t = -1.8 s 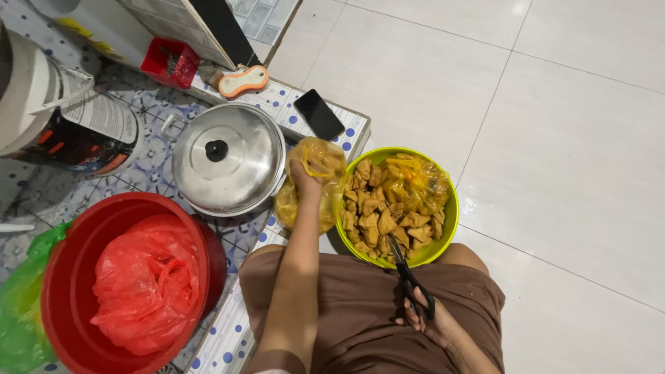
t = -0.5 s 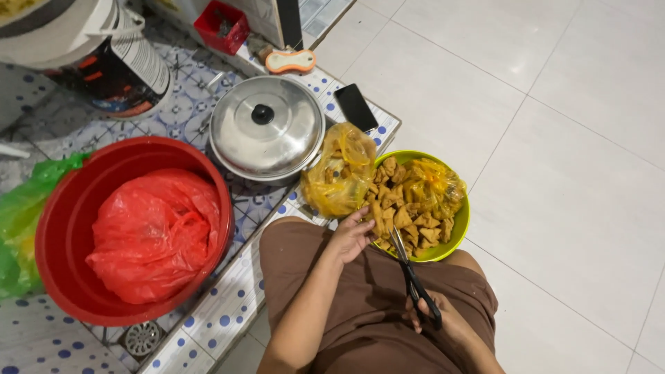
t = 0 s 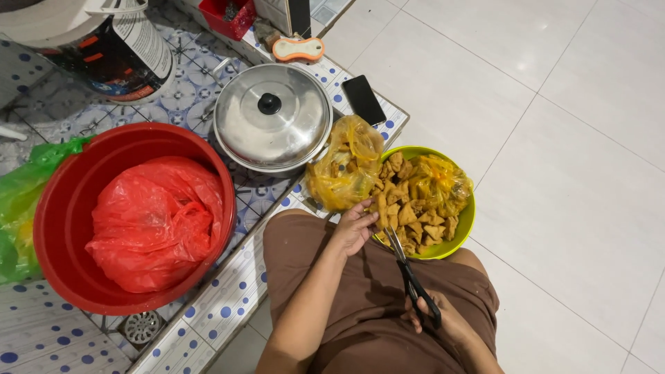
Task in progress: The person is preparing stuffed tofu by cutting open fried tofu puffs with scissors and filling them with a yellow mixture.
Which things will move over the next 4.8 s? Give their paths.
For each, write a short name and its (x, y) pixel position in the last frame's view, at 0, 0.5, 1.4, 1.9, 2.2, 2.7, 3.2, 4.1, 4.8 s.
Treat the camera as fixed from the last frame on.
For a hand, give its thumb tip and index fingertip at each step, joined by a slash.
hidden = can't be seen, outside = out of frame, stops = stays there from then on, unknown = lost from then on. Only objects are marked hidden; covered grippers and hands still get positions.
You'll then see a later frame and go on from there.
black-handled scissors: (407, 275) (408, 275) (410, 271) (409, 270) (411, 268) (415, 267) (423, 272) (434, 263) (435, 263)
fried tofu puff: (382, 211) (390, 215) (396, 223) (396, 225) (396, 224) (393, 227) (386, 227) hidden hidden
left hand: (375, 216)/(376, 200) (380, 222)/(382, 203) (390, 232)/(393, 217) (391, 233)/(392, 217) (389, 231)/(392, 214) (389, 232)/(394, 215) (381, 235)/(386, 220) (341, 165)/(344, 159) (367, 166)/(357, 156)
right hand: (418, 297)/(408, 308) (419, 294)/(409, 308) (418, 290)/(404, 301) (411, 289)/(407, 303) (419, 286)/(407, 299) (426, 278)/(414, 297) (432, 282)/(417, 298) (443, 270)/(427, 286) (444, 272)/(428, 288)

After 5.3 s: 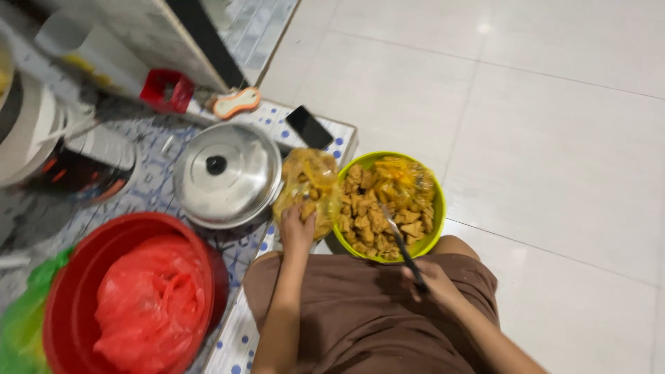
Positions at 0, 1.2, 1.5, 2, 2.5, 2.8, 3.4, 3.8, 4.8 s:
black-handled scissors: (404, 250) hidden hidden (408, 239) (404, 298) (397, 297) (394, 294) (394, 289) (398, 287)
fried tofu puff: (308, 210) (276, 46) outside (356, 219) (357, 231) (358, 231) (359, 229) (364, 227) (370, 242)
left hand: (314, 215)/(303, 206) (339, 107)/(331, 104) (228, 74)/(217, 75) (355, 228)/(349, 207) (347, 239)/(349, 223) (346, 239)/(347, 222) (349, 241)/(349, 223) (356, 243)/(355, 224) (366, 253)/(365, 236)
right hand: (407, 270)/(407, 280) (289, 147)/(275, 151) (270, 137)/(256, 151) (435, 298)/(416, 290) (423, 328)/(415, 333) (415, 322)/(410, 332) (410, 307)/(404, 328) (409, 307)/(409, 326) (408, 307)/(402, 320)

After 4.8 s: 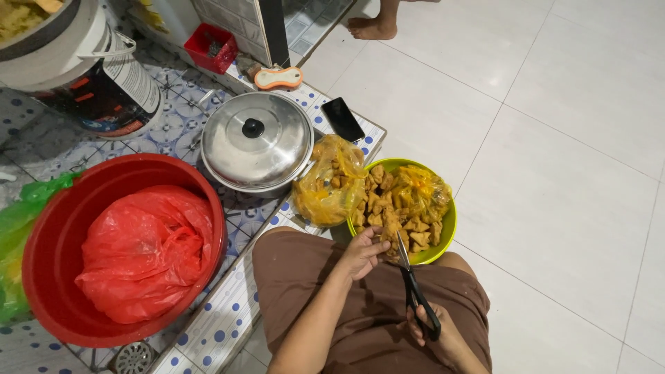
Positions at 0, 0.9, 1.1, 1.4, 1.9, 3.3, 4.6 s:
black-handled scissors: (412, 284) (410, 283) (411, 282) (437, 290) (450, 276) (454, 267) (418, 275)
fried tofu puff: (392, 237) (388, 243) (388, 245) (373, 237) hidden hidden hidden
left hand: (387, 246)/(387, 231) (381, 248)/(385, 232) (380, 246)/(385, 232) (373, 242)/(371, 231) (379, 231)/(379, 220) (329, 171)/(324, 160) (353, 228)/(366, 216)
right hand: (421, 303)/(408, 317) (417, 298)/(413, 315) (419, 298)/(415, 316) (437, 304)/(438, 317) (443, 288)/(440, 299) (447, 284)/(442, 292) (426, 299)/(407, 302)

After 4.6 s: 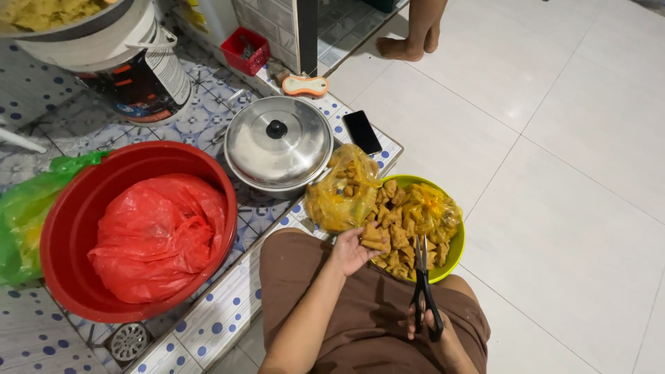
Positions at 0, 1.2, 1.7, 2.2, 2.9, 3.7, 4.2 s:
black-handled scissors: (423, 285) (406, 295) (404, 295) (405, 294) (405, 290) (409, 289) (422, 292)
fried tofu puff: (375, 238) (379, 231) (381, 235) (382, 236) (388, 245) (393, 254) (374, 244)
left hand: (363, 232)/(377, 222) (372, 230)/(378, 224) (373, 234)/(379, 225) (374, 236)/(381, 228) (382, 246)/(387, 239) (386, 254)/(391, 242) (379, 244)/(376, 240)
right hand: (430, 309)/(409, 310) (416, 321)/(404, 329) (413, 319)/(406, 331) (415, 319)/(407, 332) (407, 313)/(408, 325) (414, 307)/(408, 322) (427, 310)/(413, 322)

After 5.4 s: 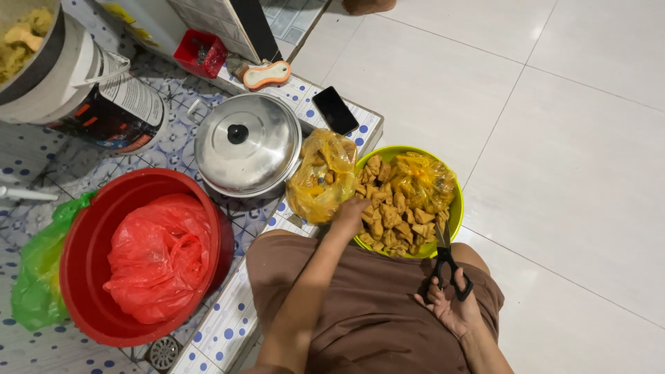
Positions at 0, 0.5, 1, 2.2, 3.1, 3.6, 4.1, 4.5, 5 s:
black-handled scissors: (446, 262) (446, 261) (444, 262) (444, 262) (444, 260) (429, 266) (390, 282) (385, 287) (386, 288)
thin fried tofu piece: hidden (380, 219) (397, 248) hidden hidden hidden hidden hidden hidden
fried tofu puff: hidden hidden hidden hidden hidden (338, 202) (358, 225) stops
left hand: (357, 213)/(369, 202) (379, 224)/(377, 215) (376, 252)/(386, 245) (326, 180)/(326, 173) (322, 173)/(322, 173) (329, 211)/(333, 195) (354, 235)/(354, 222) stops
right hand: (464, 265)/(437, 279) (465, 266)/(439, 281) (461, 266)/(437, 281) (462, 266)/(438, 280) (461, 266)/(437, 280) (440, 279)/(420, 293) (399, 314)/(394, 317) (397, 312)/(392, 322) (399, 310)/(392, 323)

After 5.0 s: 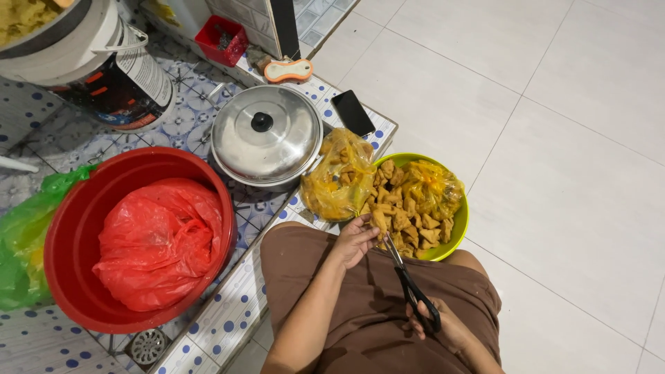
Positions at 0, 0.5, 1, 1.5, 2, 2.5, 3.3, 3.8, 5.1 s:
black-handled scissors: (405, 279) (405, 278) (409, 277) (408, 275) (413, 271) (417, 273) (440, 263) (441, 263) (424, 267)
fried tofu puff: (379, 220) (383, 224) (386, 230) (391, 236) (392, 236) (389, 234) hidden hidden hidden
left hand: (376, 230)/(377, 215) (379, 233)/(379, 217) (384, 237)/(385, 222) (388, 243)/(388, 228) (387, 243)/(393, 223) (384, 242)/(389, 224) (354, 188)/(356, 178) (348, 174)/(346, 171) (366, 212)/(380, 206)
right hand: (420, 300)/(408, 314) (414, 298)/(412, 314) (420, 296)/(409, 311) (415, 295)/(413, 309) (425, 289)/(414, 306) (426, 288)/(418, 303) (451, 275)/(433, 288) (453, 274)/(434, 287) (435, 286)/(421, 297)

